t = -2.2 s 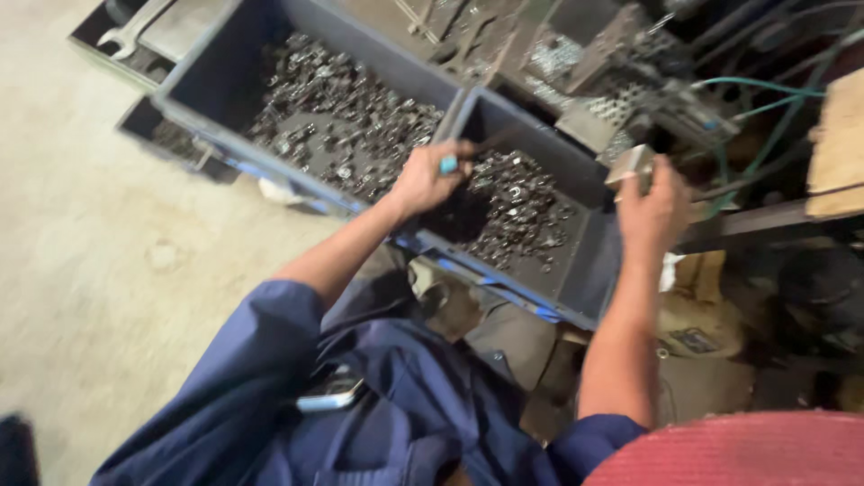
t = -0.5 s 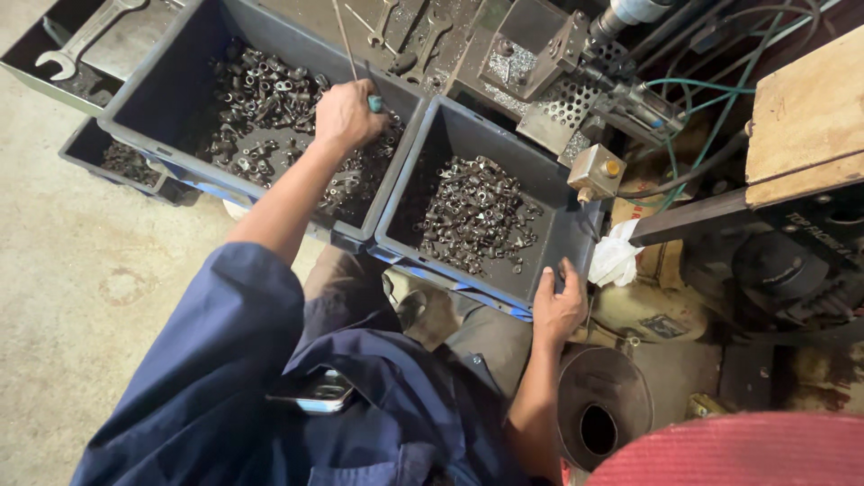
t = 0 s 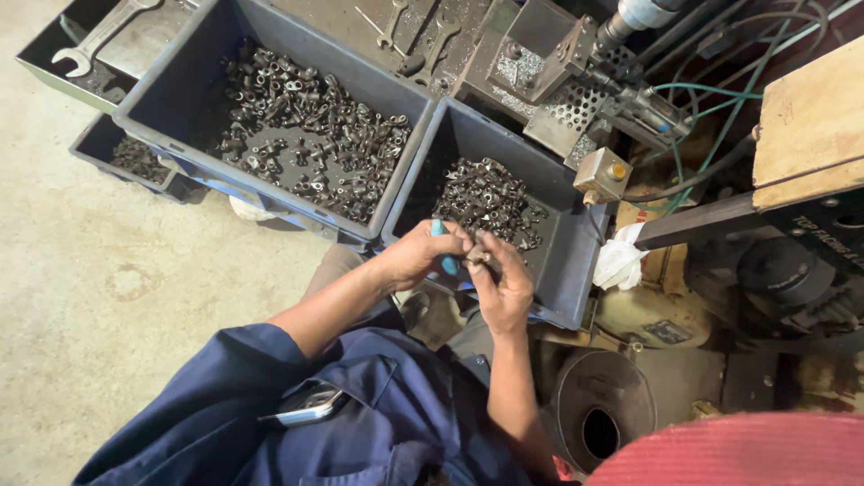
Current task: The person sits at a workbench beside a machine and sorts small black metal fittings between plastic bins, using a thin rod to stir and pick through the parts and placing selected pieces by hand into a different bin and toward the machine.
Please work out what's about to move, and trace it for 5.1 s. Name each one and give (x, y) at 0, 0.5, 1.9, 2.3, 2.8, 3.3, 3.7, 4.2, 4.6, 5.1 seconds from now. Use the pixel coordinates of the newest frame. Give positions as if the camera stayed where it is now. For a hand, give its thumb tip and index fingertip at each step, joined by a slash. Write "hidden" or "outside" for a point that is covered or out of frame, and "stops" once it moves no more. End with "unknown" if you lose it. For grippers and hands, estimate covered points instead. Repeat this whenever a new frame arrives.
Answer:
thin metal rod with teal handle: (441, 243) (452, 210) (595, 75) (513, 80) (450, 188) (456, 185) (455, 187) (452, 184) (459, 162) hidden
small black metal fitting: (477, 254) (519, 254) (569, 262) (569, 260) (568, 122) (585, 119) (594, 89) hidden hidden hidden
left hand: (466, 246)/(468, 248) (464, 260)/(465, 245) (578, 53)/(578, 57) (527, 84)/(520, 82) (430, 196)/(442, 179) (432, 200)/(441, 185) (433, 204)/(441, 186) (435, 199)/(446, 178) (436, 191)/(452, 165) (331, 129)/(336, 117)
right hand: (475, 261)/(486, 235) (511, 263)/(522, 247) (569, 272)/(575, 268) (572, 269)/(575, 266) (582, 117)/(584, 117) (603, 116)/(604, 116) (606, 74)/(607, 78) (589, 138)/(604, 120) (603, 178)/(628, 161) (566, 269)/(603, 257)

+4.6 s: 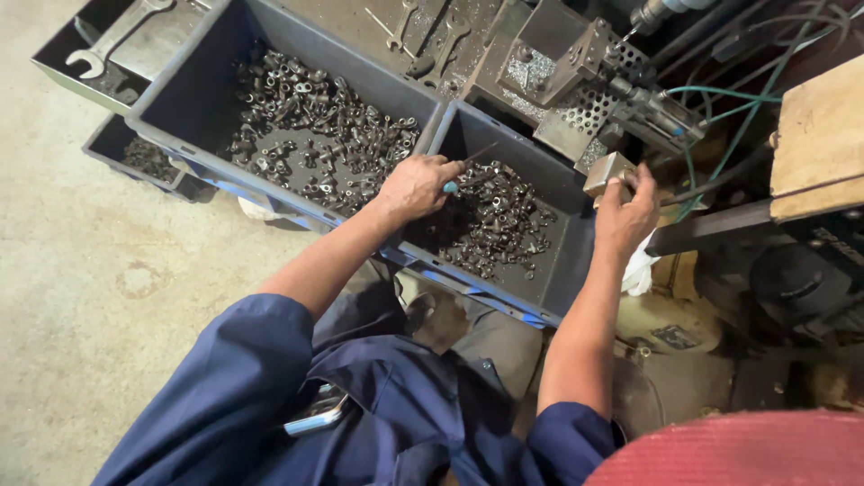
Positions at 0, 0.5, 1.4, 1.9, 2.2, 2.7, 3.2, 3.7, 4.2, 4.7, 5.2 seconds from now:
thin metal rod with teal handle: (467, 165) hidden hidden hidden hidden hidden (425, 195) (463, 227) (571, 75) (616, 83) (449, 204)
small black metal fitting: hidden hidden hidden hidden hidden hidden (458, 220) (539, 262) (568, 273) (562, 269) (572, 240)
left hand: (444, 193)/(461, 167) (340, 131)/(345, 119) (320, 162)/(316, 163) (325, 179)/(315, 166) (325, 176)/(316, 171) (331, 184)/(318, 176) (449, 215)/(453, 207) (468, 249)/(474, 203) (554, 80)/(549, 67) (597, 66)/(600, 64) (441, 209)/(454, 199)
right hand: (613, 182)/(639, 165) (574, 274)/(613, 262) (566, 278)/(585, 269) (565, 280)/(582, 271) (566, 279)/(583, 270) (562, 279)/(580, 270) (493, 261)/(517, 233) (547, 265)/(550, 254) (566, 278)/(577, 273) (567, 279)/(569, 276) (582, 250)/(585, 246)

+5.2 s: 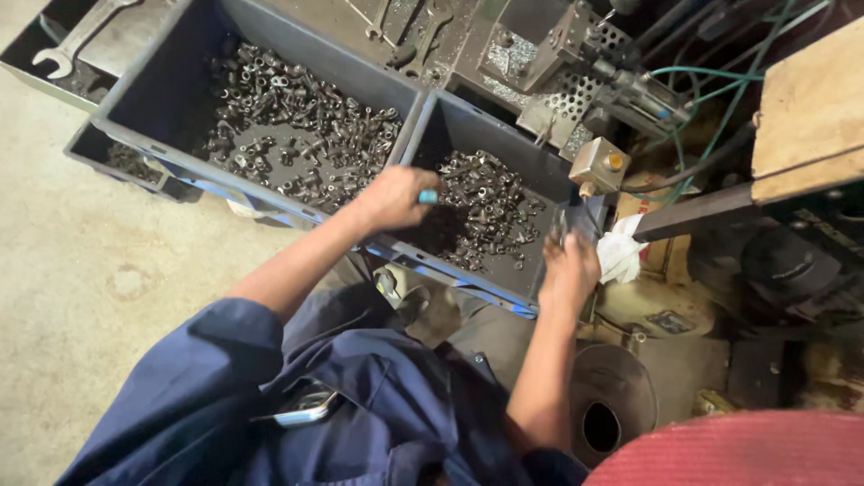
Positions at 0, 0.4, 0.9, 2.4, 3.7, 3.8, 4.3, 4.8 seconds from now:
thin metal rod with teal handle: (435, 196) (437, 206) (438, 206) (388, 136) (366, 97) (364, 95) (396, 130) (483, 220)
small black metal fitting: (562, 228) (580, 89) hidden hidden hidden hidden hidden hidden
small black metal fitting: hidden hidden hidden hidden hidden hidden (431, 171) (501, 239)
left hand: (427, 202)/(440, 190) (425, 217)/(440, 195) (426, 218)/(443, 196) (388, 142)/(401, 117) (363, 128)/(367, 127) (364, 128)/(368, 126) (426, 170)/(428, 161) (447, 282)/(483, 237)
right hand: (571, 238)/(574, 234) (591, 83)/(592, 81) (574, 78)/(590, 63) (510, 257)/(525, 240) (506, 259)/(520, 245) (507, 258)/(520, 244) (488, 246)/(488, 231) (515, 242)/(508, 231)

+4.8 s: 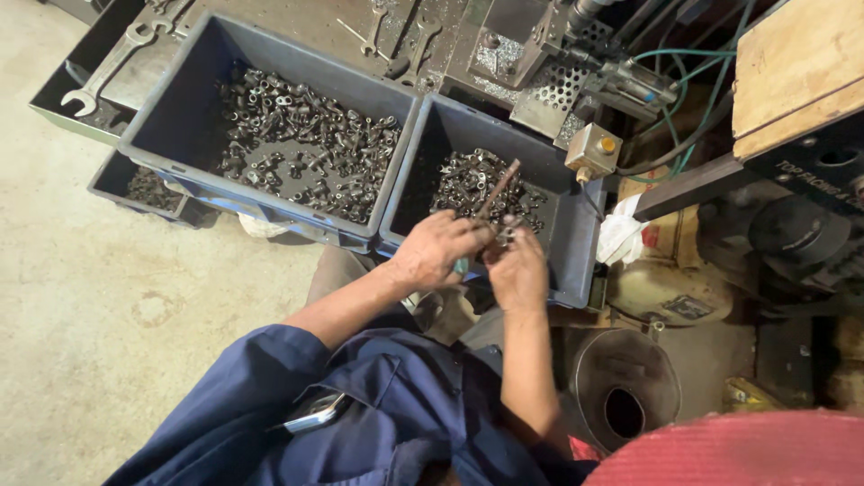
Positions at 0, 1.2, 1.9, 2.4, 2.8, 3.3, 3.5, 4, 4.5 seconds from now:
thin metal rod with teal handle: (486, 213) (581, 33) (445, 182) (437, 236) (439, 238) (439, 236) (439, 237) (439, 232) (439, 182)
small black metal fitting: (506, 232) (560, 248) (557, 235) (571, 84) (574, 66) hidden hidden hidden hidden
left hand: (456, 277)/(488, 230) (563, 43)/(555, 44) (440, 185)/(450, 176) (423, 243)/(437, 214) (426, 244)/(440, 211) (426, 244)/(441, 210) (425, 243)/(442, 211) (424, 242)/(445, 207) (422, 221)/(433, 196)
right hand: (520, 234)/(512, 224) (551, 255)/(567, 242) (564, 245)/(568, 237) (581, 78)/(583, 77) (584, 53)/(587, 49) (573, 112)/(587, 91) (606, 156)/(621, 135) (608, 206)/(658, 189) (534, 241)/(551, 193)

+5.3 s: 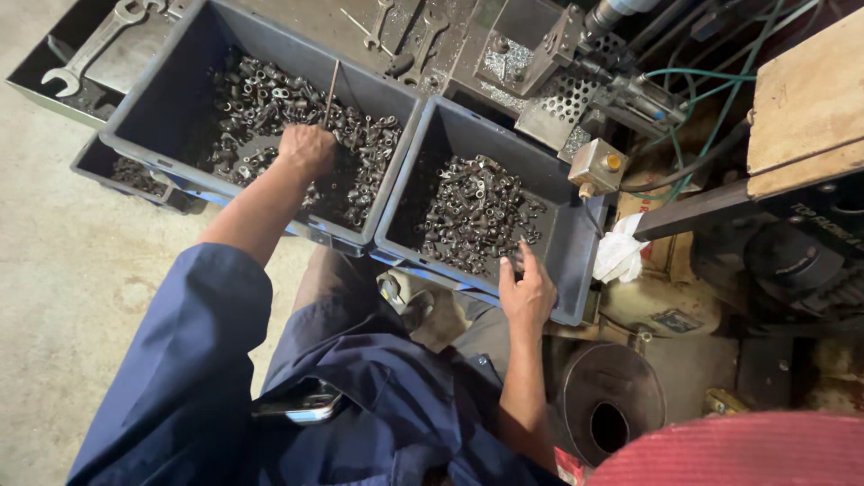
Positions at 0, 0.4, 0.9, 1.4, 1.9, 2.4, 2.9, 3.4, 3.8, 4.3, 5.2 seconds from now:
thin metal rod with teal handle: (329, 108) (327, 116) (316, 113) (393, 148) (474, 200) (435, 221) (574, 69) (530, 105) (423, 229) (429, 230) (428, 224)
small black metal fitting: hidden hidden hidden (426, 198) (487, 256) (576, 260) (580, 253) (574, 250) (569, 186) (585, 78) hidden
left hand: (327, 148)/(322, 153) (329, 156)/(325, 161) (327, 157)/(320, 157) (413, 211)/(419, 195) (444, 261)/(472, 202) (429, 225)/(440, 210) (546, 63)/(551, 55) (519, 107)/(527, 96) (414, 233)/(431, 212) (418, 240)/(435, 211) (417, 237)/(437, 206)
right hand: (506, 260)/(523, 241) (508, 259)/(532, 237) (509, 258)/(524, 241) (478, 251)/(487, 223) (500, 259)/(500, 248) (593, 258)/(593, 257) (577, 263)/(585, 261) (574, 262)/(581, 259) (577, 197)/(584, 189) (601, 68)/(599, 74) (604, 166)/(623, 149)

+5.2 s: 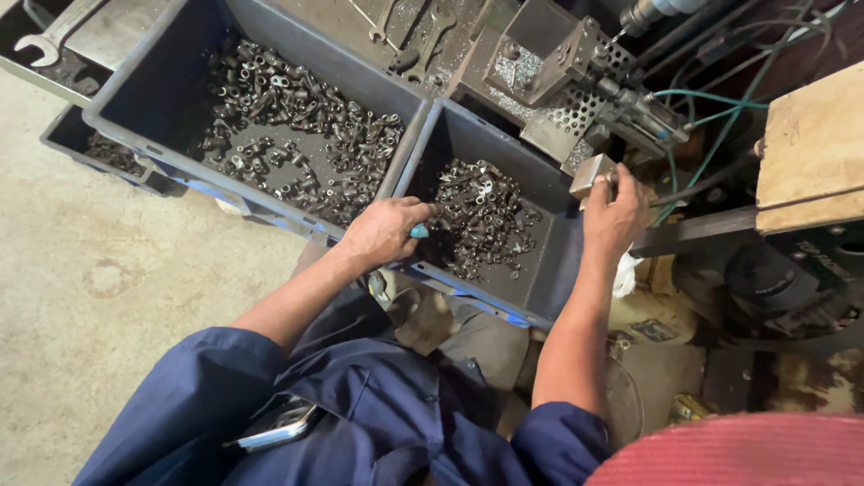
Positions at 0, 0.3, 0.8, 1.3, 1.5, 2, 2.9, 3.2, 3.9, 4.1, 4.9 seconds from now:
thin metal rod with teal handle: (425, 227) (426, 221) (362, 104) hidden hidden hidden (378, 185) (434, 232) (516, 113) (568, 71) (489, 120)
small black metal fitting: hidden hidden hidden hidden hidden hidden (427, 206) (473, 239) (575, 260) (568, 259) (568, 257)
left hand: (412, 239)/(435, 209) (412, 234)/(434, 204) (348, 140)/(354, 130) (322, 161)/(318, 163) (318, 174)/(312, 168) (316, 157)/(313, 160) (407, 206)/(411, 202) (463, 238)/(464, 238) (510, 119)/(518, 104) (550, 76)/(545, 61) (492, 133)/(495, 124)
right hand: (602, 179)/(622, 164) (587, 190)/(624, 171) (574, 271)/(641, 282) (567, 274)/(629, 281) (566, 276)/(624, 278) (558, 273)/(620, 274) (462, 244)/(480, 210) (474, 245)/(479, 224) (572, 269)/(583, 267) (569, 270)/(574, 268) (572, 268)/(577, 264)

